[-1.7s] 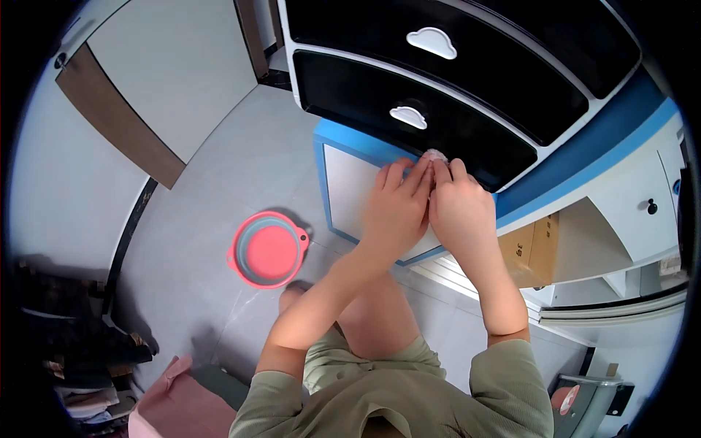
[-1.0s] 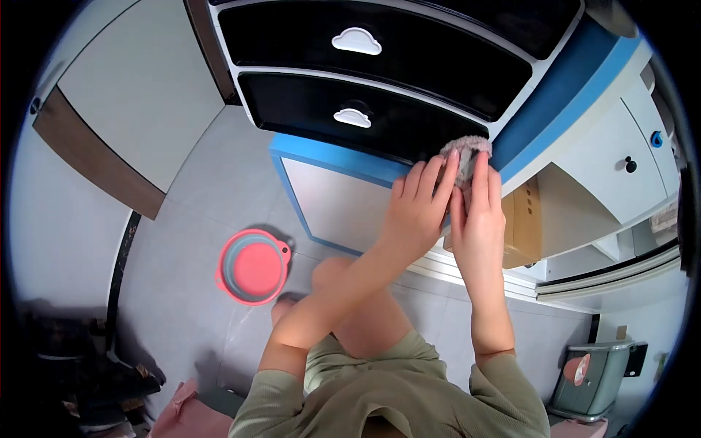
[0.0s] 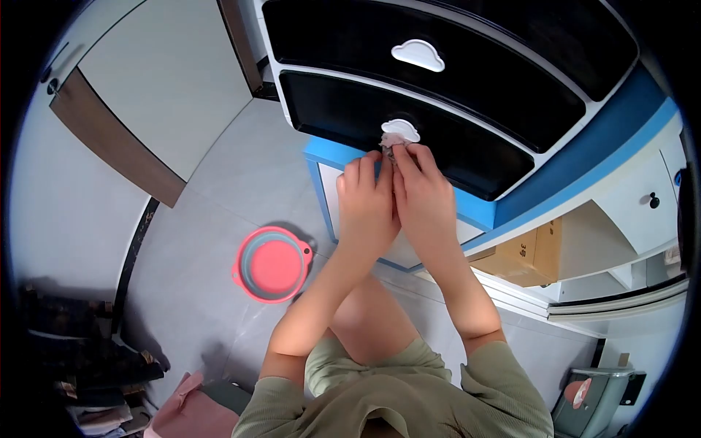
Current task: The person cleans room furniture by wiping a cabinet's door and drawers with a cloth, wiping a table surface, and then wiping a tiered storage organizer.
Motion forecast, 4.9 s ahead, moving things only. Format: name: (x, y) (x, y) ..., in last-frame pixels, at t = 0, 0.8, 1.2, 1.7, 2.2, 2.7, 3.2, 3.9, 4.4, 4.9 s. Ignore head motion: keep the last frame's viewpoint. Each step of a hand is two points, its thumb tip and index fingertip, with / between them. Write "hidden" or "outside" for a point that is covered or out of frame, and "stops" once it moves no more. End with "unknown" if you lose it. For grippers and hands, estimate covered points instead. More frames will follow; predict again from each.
pink cleaning cloth: (390, 142) (303, 110) (292, 119) (303, 187) (278, 235) (224, 255) (162, 274) hidden hidden hidden
left hand: (396, 191)/(389, 154) (316, 155)/(302, 121) (303, 163)/(298, 136) (287, 194)/(264, 163) (248, 214)/(254, 209) (208, 246)/(204, 233) (152, 289)/(143, 263) unknown
right hand: (399, 180)/(398, 148) (309, 142)/(307, 120) (295, 138)/(294, 127) (331, 174)/(297, 158) (289, 224)/(278, 214) (218, 225)/(212, 232) (161, 247)/(163, 257) unknown

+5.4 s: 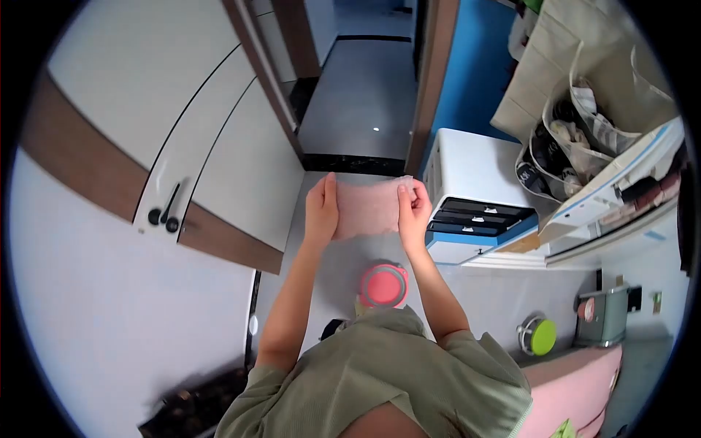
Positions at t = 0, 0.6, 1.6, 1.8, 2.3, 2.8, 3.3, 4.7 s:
pink cleaning cloth: (368, 208) (362, 166) (466, 173) (471, 176) (470, 176) hidden hidden (506, 159)
left hand: (329, 174)/(333, 192) (353, 131)/(354, 143) (459, 170)/(475, 165) (457, 175)/(473, 172) (450, 177)/(471, 177) (498, 191)/(515, 190) (504, 192)/(517, 191) (491, 168)/(507, 162)
right hand: (400, 186)/(399, 184) (386, 167)/(394, 165) (459, 180)/(474, 174) (456, 176)/(472, 176) (451, 162)/(471, 177) (500, 182)/(515, 191) (507, 187)/(520, 192) (492, 162)/(508, 164)

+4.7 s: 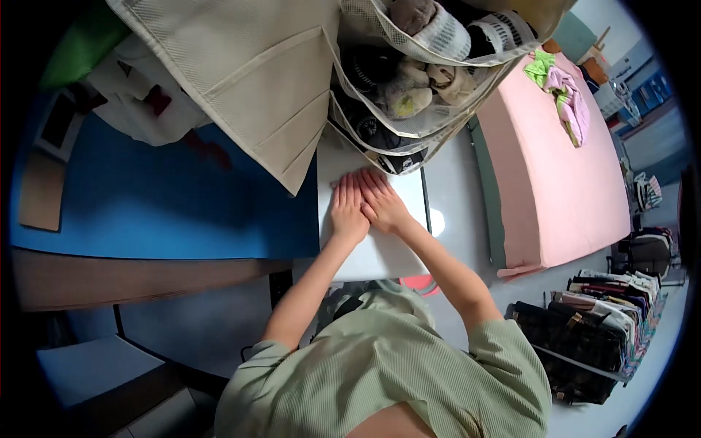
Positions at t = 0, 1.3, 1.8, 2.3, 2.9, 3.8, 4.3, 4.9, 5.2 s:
pink cleaning cloth: (350, 178) (339, 242) (347, 266) (409, 262) (408, 263) (406, 260) (409, 269) (357, 268) (331, 273)
left hand: (365, 203)/(355, 177) (331, 267)/(318, 239) (351, 288)/(338, 270) (403, 285)/(404, 266) (400, 278)/(408, 269) unknown
right hand: (363, 205)/(361, 177) (315, 276)/(328, 247) (339, 300)/(345, 274) (398, 287)/(410, 264) (397, 291)/(418, 262) (390, 274)/(414, 257) (389, 285)/(415, 269) (346, 292)/(357, 269) (328, 295)/(331, 275)

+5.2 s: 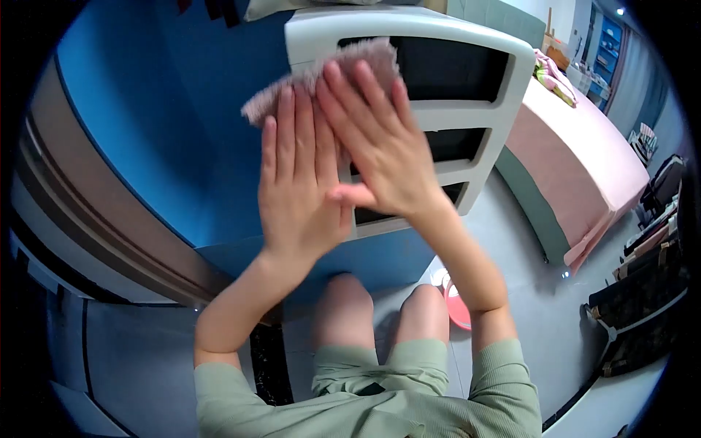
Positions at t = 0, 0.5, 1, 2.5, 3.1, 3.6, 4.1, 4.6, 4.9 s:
pink cleaning cloth: (318, 80) (319, 163) (308, 120) (457, 176) (428, 208) (368, 221) (386, 218) (378, 210) (403, 205)
left hand: (342, 169)/(319, 103) (328, 226)/(308, 177) (334, 193)/(311, 139) (455, 219)/(470, 181) (414, 251)/(427, 221) (364, 266)/(364, 237) (369, 257)/(382, 228) (353, 216)/(333, 198) (354, 217)/(337, 199)
right hand: (314, 200)/(319, 89) (303, 256)/(300, 179) (298, 226)/(303, 134) (451, 222)/(474, 175) (409, 258)/(431, 217) (366, 266)/(365, 235) (407, 228)/(404, 215) (374, 216)/(386, 196) (408, 206)/(411, 197)

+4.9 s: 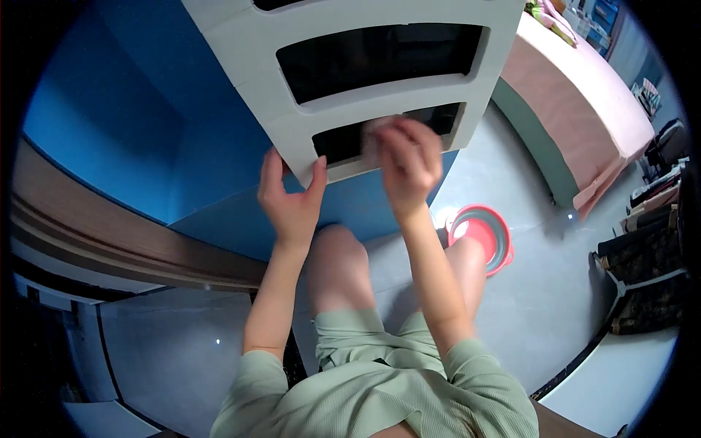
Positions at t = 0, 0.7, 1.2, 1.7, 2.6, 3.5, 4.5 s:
pink cleaning cloth: (379, 138) (426, 126) (368, 138) (470, 65) (422, 54) outside outside
black and white three-drawer organizer: (367, 58) (367, 58) (367, 58) (367, 58) (367, 58) (367, 58) (370, 35)
left hand: (319, 161)/(294, 141) (318, 159)/(286, 135) (320, 161)/(281, 135) (291, 123)/(215, 88) (295, 106)/(231, 76) (285, 71)/(195, 29) (208, 60)/(197, 43)
right hand: (387, 138)/(388, 126) (429, 135)/(434, 121) (376, 157)/(371, 147) (481, 77)/(491, 60) (420, 66)/(415, 40) outside (214, 15)/outside

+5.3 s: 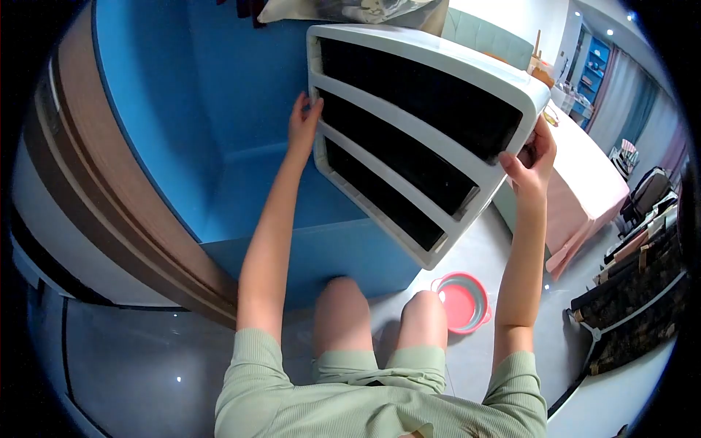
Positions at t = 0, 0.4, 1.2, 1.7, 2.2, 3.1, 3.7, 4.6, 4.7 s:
black and white three-drawer organizer: (411, 142) (421, 146) (420, 133) (426, 143) (429, 146) (404, 135) (378, 116) (372, 109) (372, 109)
left hand: (317, 97)/(308, 91) (321, 104)/(310, 99) (345, 134)/(318, 120) (359, 150)/(326, 139) (359, 152)/(324, 139) (323, 140)/(288, 128) (297, 114)/(270, 108) (448, 93)/(469, 73) (468, 86)/(493, 68)
right hand: (502, 152)/(511, 109) (537, 162)/(541, 108) (534, 106)/(523, 95) (539, 108)/(522, 102) (552, 115)/(538, 104) (531, 86)/(509, 81) (484, 77)/(470, 78) (474, 68)/(483, 58) (490, 66)/(494, 57)

